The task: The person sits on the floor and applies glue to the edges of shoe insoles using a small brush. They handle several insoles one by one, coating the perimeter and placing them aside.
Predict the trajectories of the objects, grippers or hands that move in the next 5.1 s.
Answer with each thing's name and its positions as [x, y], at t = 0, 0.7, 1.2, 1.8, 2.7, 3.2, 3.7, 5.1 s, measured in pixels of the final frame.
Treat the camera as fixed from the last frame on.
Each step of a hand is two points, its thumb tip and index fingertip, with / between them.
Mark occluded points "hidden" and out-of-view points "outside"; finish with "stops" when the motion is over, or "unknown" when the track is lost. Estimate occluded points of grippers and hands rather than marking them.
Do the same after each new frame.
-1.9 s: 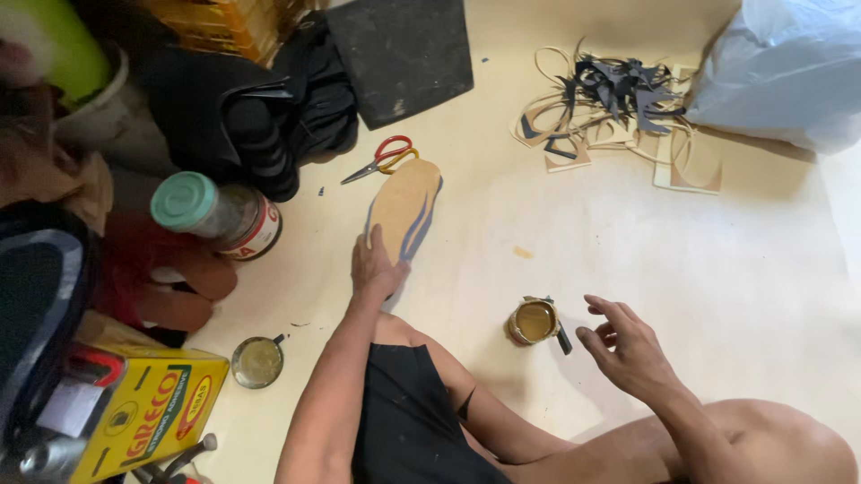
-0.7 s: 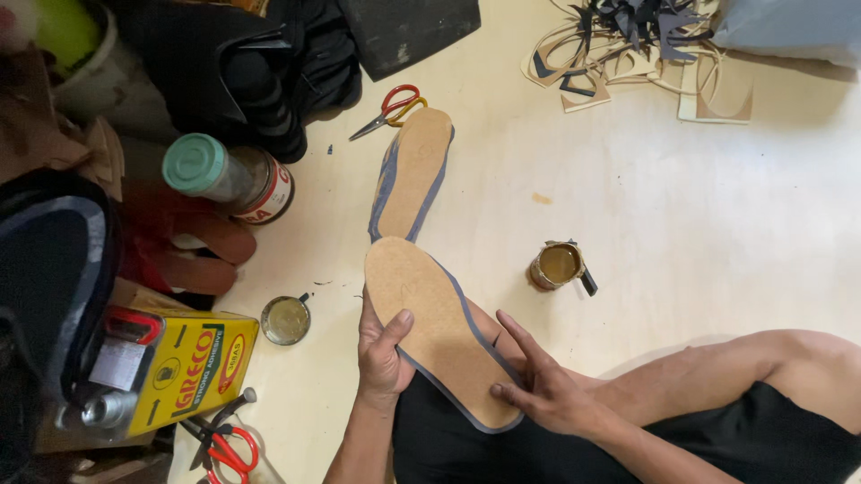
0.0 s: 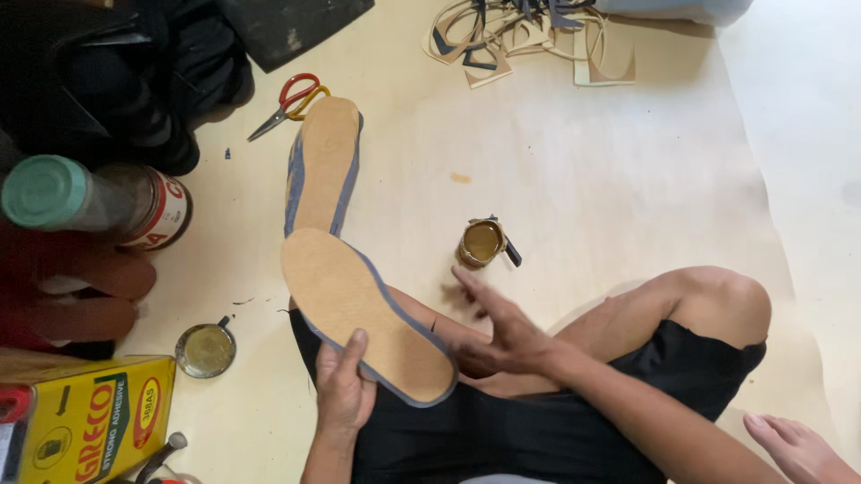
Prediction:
tan insole with grey fabric edge: [363, 317] [343, 341] [340, 318] [347, 319] [373, 314] [407, 299] [437, 304] [447, 345]
small dark triangular fabric scrap: [433, 327] [433, 327] [433, 327] [444, 276] [458, 279] stops
left hand: [361, 332]/[352, 301] [337, 348]/[335, 320] [406, 335]/[381, 311] [394, 303]/[401, 268] [360, 322]/[349, 284] [402, 319]/[381, 274] [433, 325]/[418, 278] [438, 354]/[439, 300]
right hand: [457, 338]/[456, 266] [472, 261]/[498, 248] [469, 268]/[486, 246] [485, 272]/[490, 244] [491, 247]/[497, 231] [495, 247]/[504, 250] [481, 284]/[450, 246] [497, 267]/[433, 232]

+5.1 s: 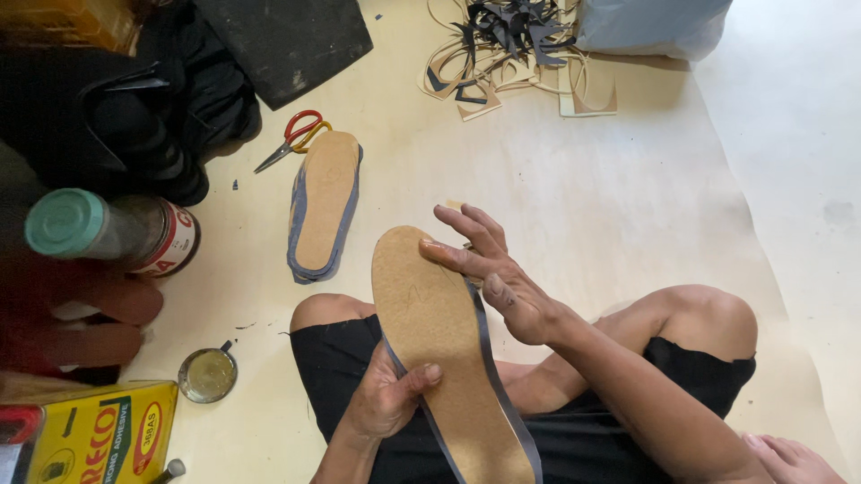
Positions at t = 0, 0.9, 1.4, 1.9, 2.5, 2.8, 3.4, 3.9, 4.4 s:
tan insole with grey fabric edge: [444, 360] [413, 324] [367, 289] [378, 270] [408, 257] [420, 269] [429, 299] [431, 297] [433, 307]
left hand: [435, 368]/[436, 317] [393, 319]/[389, 284] [371, 311]/[362, 289] [401, 317]/[385, 285] [435, 312]/[418, 273] [431, 320]/[419, 273] [430, 352]/[430, 294] [434, 340]/[435, 286] [437, 357]/[432, 304]
right hand: [486, 282]/[428, 251] [483, 345]/[440, 336] [462, 270]/[480, 276] [488, 273]/[498, 266] [482, 311]/[451, 275] [512, 329]/[466, 289] [479, 264]/[467, 238] [443, 291]/[446, 250] [485, 253]/[458, 229]

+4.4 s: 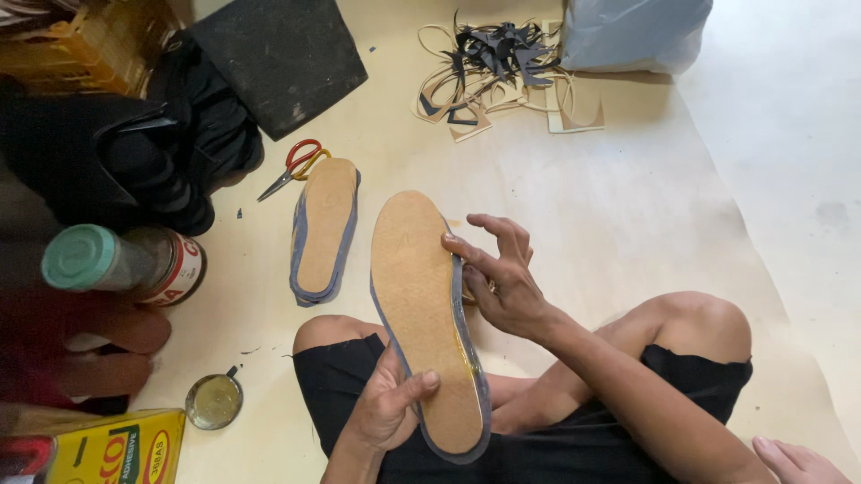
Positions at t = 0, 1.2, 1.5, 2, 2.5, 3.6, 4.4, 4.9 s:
tan insole with grey fabric edge: [428, 323] [413, 316] [389, 304] [404, 294] [388, 294] [295, 310] [350, 289] [352, 292]
left hand: [433, 372]/[428, 319] [410, 354]/[418, 314] [393, 327]/[394, 302] [412, 328]/[409, 293] [397, 318]/[390, 285] [349, 324]/[322, 300] [369, 311]/[356, 290] [389, 303]/[365, 282]
right hand: [476, 267]/[448, 245] [470, 324]/[439, 337] [466, 361]/[433, 381] [427, 350]/[416, 300] [456, 344]/[435, 343] [470, 300]/[463, 275] [485, 290]/[495, 282] [457, 313]/[442, 287]

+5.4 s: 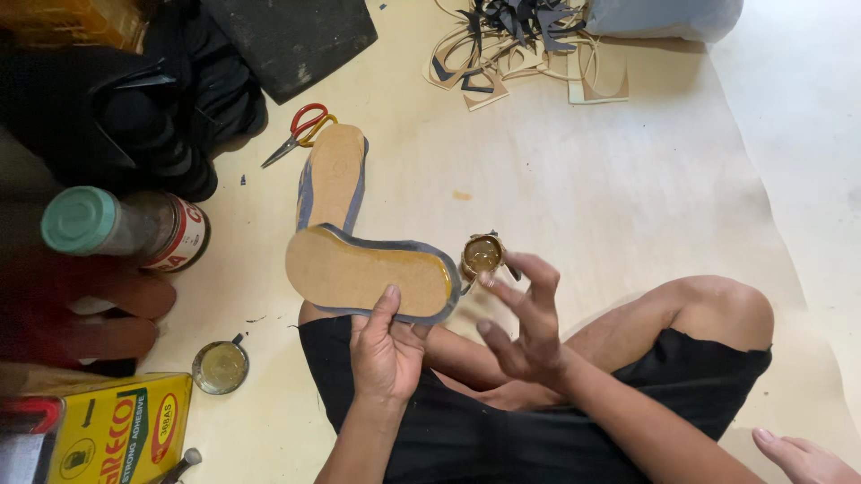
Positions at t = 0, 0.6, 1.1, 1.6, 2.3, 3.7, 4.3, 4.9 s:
tan insole with grey fabric edge: [373, 274] [404, 277] [427, 289] [363, 294] [451, 324] [446, 355] [447, 362] [407, 307]
left hand: [393, 286]/[379, 264] [413, 297]/[405, 260] [425, 312]/[417, 278] [401, 300]/[385, 265] [432, 331]/[385, 268] [437, 338]/[419, 278] [437, 342]/[420, 275] [402, 307]/[366, 270]
right hand: [474, 326]/[473, 280] [465, 299]/[453, 277] [465, 299]/[444, 273] [482, 284]/[456, 283] [479, 274]/[493, 202] [498, 287]/[450, 247] [490, 278]/[439, 249] [456, 332]/[456, 281]

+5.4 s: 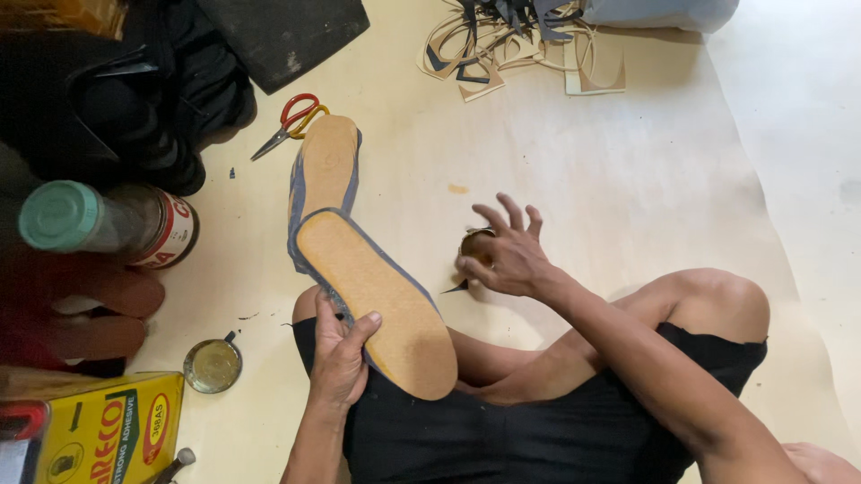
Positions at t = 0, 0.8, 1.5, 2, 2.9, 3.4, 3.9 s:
tan insole with grey fabric edge: [375, 302] [438, 292] [409, 281] [384, 267] [375, 276] [382, 287] [397, 297]
left hand: [374, 314]/[341, 285] [443, 313]/[417, 272] [409, 294]/[369, 255] [381, 272]/[345, 260] [373, 278]/[351, 266] [370, 292]/[363, 277] [381, 303]/[367, 269]
right hand: [461, 264]/[476, 249] [490, 224]/[463, 228] [487, 288]/[456, 266] [491, 304]/[472, 266] [461, 294]/[458, 262] [483, 275]/[466, 251] [448, 313]/[440, 278]

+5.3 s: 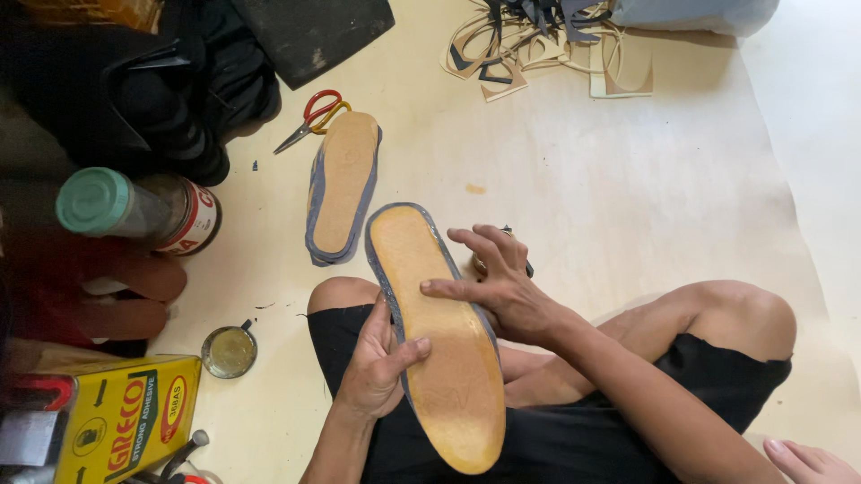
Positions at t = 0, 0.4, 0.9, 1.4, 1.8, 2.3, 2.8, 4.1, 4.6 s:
tan insole with grey fabric edge: [435, 333] [434, 354] [421, 350] [433, 367] [427, 358] [406, 338] [428, 353] [382, 257] [419, 243]
left hand: [424, 336]/[412, 277] [421, 367]/[417, 288] [408, 366]/[408, 282] [422, 389]/[425, 300] [420, 383]/[421, 302] [396, 343]/[389, 275] [422, 370]/[422, 296] [391, 324]/[386, 276] [423, 266]/[403, 247]
right hand: [456, 297]/[430, 290] [478, 261]/[438, 269] [465, 294]/[442, 312] [481, 261]/[440, 260] [461, 292]/[437, 284] [464, 374]/[437, 379] [456, 272]/[438, 243] [484, 255]/[506, 179] [465, 298]/[450, 283]

